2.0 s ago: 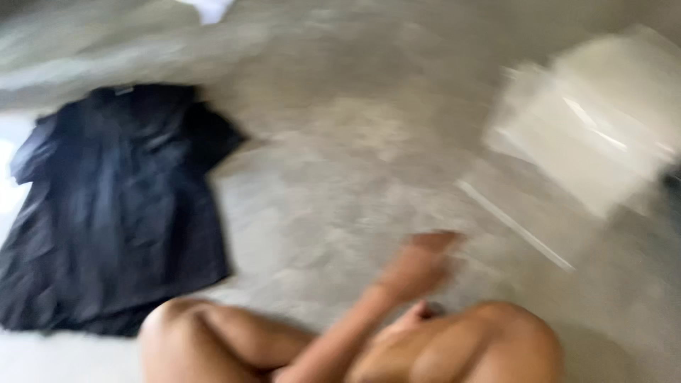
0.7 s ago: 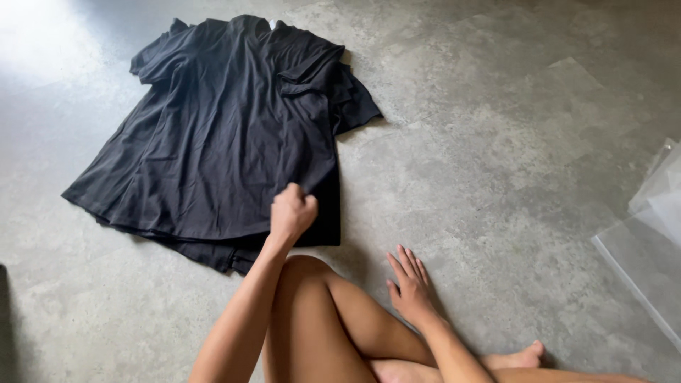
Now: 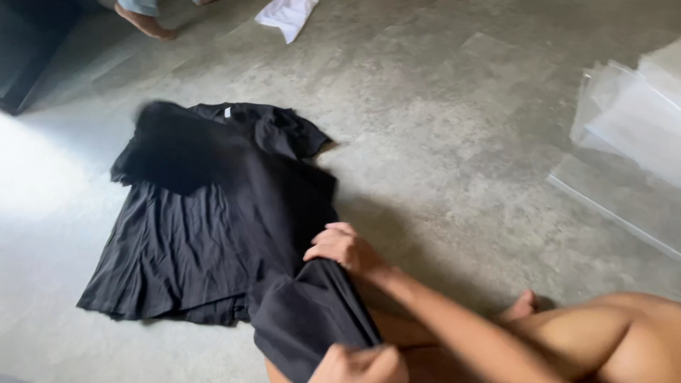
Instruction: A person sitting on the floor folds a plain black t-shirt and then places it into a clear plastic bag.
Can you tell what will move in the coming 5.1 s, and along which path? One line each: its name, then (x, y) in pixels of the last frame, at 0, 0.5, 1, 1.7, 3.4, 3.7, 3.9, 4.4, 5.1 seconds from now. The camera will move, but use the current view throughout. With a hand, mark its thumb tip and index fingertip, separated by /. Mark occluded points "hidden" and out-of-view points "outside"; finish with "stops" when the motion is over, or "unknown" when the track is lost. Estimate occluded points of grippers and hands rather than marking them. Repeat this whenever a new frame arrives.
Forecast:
black t-shirt: (266, 218) (434, 259) (455, 221) (450, 100) (471, 168) (471, 168) (471, 168) (448, 180) (444, 190)
pile of black t-shirts: (202, 218) (202, 218) (202, 218) (202, 218) (188, 228) (190, 217) stops
left hand: (403, 369)/outside (279, 337)/(267, 336) (304, 165)/(305, 142) (297, 163)/(313, 146) (119, 270)/(122, 287) (172, 255)/(169, 268) (345, 252)/(335, 240) (350, 267)/(353, 253) (312, 275)/(322, 266)
right hand: (323, 261)/(309, 264) (563, 214)/(545, 189) outside outside (227, 238)/(220, 215) (392, 260)/(381, 244) (563, 257)/(594, 245) (613, 270)/(624, 277) (659, 292)/(650, 290)

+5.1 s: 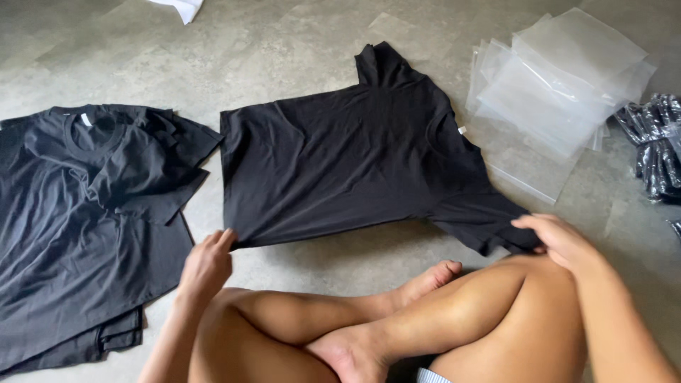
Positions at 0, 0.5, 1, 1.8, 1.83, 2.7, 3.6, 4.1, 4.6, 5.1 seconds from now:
black t-shirt: (351, 165) (365, 233) (364, 123) (356, 155) (354, 156) (356, 159) (349, 163) (346, 163) (346, 154) (348, 157)
left hand: (222, 265)/(232, 253) (84, 256)/(101, 248) (140, 40)/(131, 19) (279, 245)/(256, 229) (278, 246)/(255, 231) (283, 243)/(254, 229) (228, 255)/(235, 249) (202, 232)/(214, 229) (231, 216)/(220, 228) (224, 225)/(217, 226)

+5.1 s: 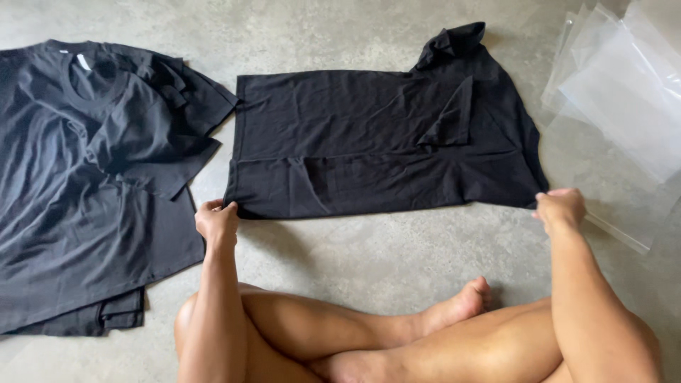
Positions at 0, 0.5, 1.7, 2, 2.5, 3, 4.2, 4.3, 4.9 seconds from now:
black t-shirt: (383, 144) (385, 150) (387, 177) (386, 183) (386, 183) (386, 183) (396, 182) (397, 183) (387, 179)
left hand: (232, 209)/(225, 209) (237, 218)/(226, 217) (222, 244)/(217, 246) (294, 229)/(278, 204) (298, 233)/(291, 202) (278, 222)/(271, 196) (327, 232)/(319, 201) (326, 234)/(321, 203) (462, 216)/(444, 215)
right hand: (540, 200)/(550, 199) (539, 210)/(543, 217) (550, 241)/(553, 246) (469, 223)/(483, 207) (444, 231)/(449, 206) (500, 218)/(522, 202) (451, 236)/(461, 232) (462, 238)/(470, 233) (518, 193)/(522, 193)

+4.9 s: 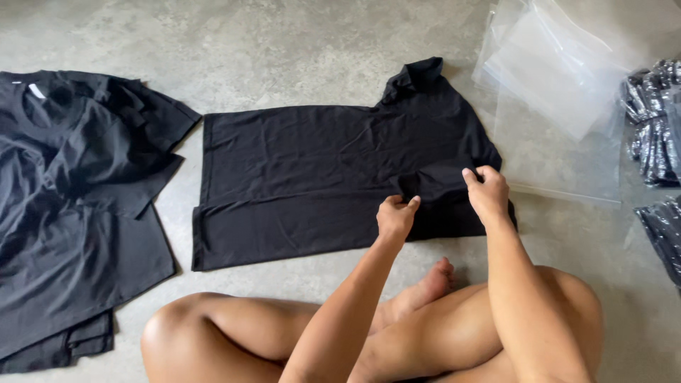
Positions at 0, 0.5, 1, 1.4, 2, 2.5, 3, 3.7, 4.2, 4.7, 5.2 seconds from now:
black t-shirt: (349, 176) (349, 175) (350, 176) (350, 176) (350, 176) (340, 182) (344, 189) (349, 197) (344, 201) (339, 177) (337, 173)
left hand: (419, 202)/(404, 204) (409, 219)/(399, 194) (351, 228)/(349, 196) (209, 218)/(189, 203) (234, 188)/(223, 170) (231, 133)/(238, 102) (196, 157)/(210, 150) (215, 223)/(220, 211) (207, 172)/(192, 177) (187, 150)/(180, 151) (331, 202)/(331, 196)
right hand: (468, 176)/(473, 176) (459, 191)/(478, 186) (420, 204)/(429, 180) (420, 203)/(429, 180) (441, 166)/(444, 144) (414, 96)/(397, 74) (460, 123)/(447, 111) (449, 215)/(432, 207) (456, 142)/(472, 147) (456, 106)/(463, 114) (442, 130)/(465, 123)

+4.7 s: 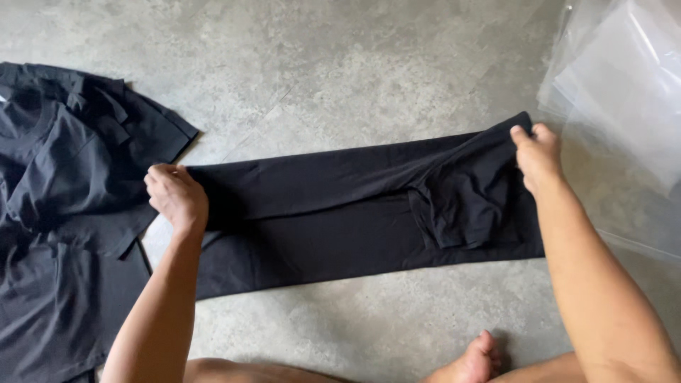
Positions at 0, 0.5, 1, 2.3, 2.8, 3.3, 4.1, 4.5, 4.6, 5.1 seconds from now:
black t-shirt: (364, 211) (359, 200) (359, 202) (349, 204) (351, 207) (355, 210) (364, 207) stops
left hand: (183, 176)/(175, 178) (358, 257)/(357, 250) (439, 241)/(443, 235) (443, 175)/(436, 180) (443, 162)/(440, 159) (425, 172)/(415, 167) (225, 203)/(204, 181) (265, 189)/(250, 162) (266, 192)/(247, 162) (243, 220)/(221, 191)
right hand: (513, 133)/(521, 144) (498, 166)/(524, 156) (511, 201)/(522, 181) (511, 200)/(499, 183) (514, 166)/(514, 154) (507, 184)/(516, 167) (442, 211)/(451, 176) (402, 191)/(400, 166) (409, 173)/(403, 150) (443, 180)/(456, 150)

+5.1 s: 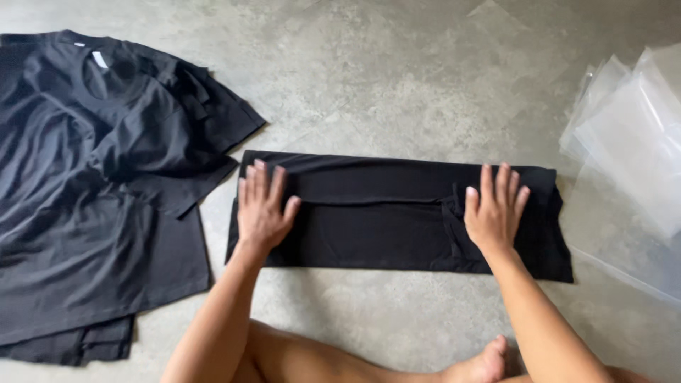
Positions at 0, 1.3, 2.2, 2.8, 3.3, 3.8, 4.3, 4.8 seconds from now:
black t-shirt: (399, 214) (416, 225) (400, 235) (430, 225) (457, 219) (458, 220) (456, 224) (454, 235)
left hand: (294, 200)/(279, 172) (273, 223)/(254, 220) (248, 176)/(242, 168) (340, 131)/(348, 120) (503, 169)/(511, 166) (507, 173)/(513, 169) (497, 211)/(496, 184) (410, 244)/(385, 212)
right hand: (476, 196)/(491, 171) (263, 307)/(272, 283) (221, 293)/(221, 289) (333, 278)/(316, 251) (527, 265)/(535, 243) (547, 262)/(548, 237) (530, 267)/(545, 259) (482, 268)/(498, 244)

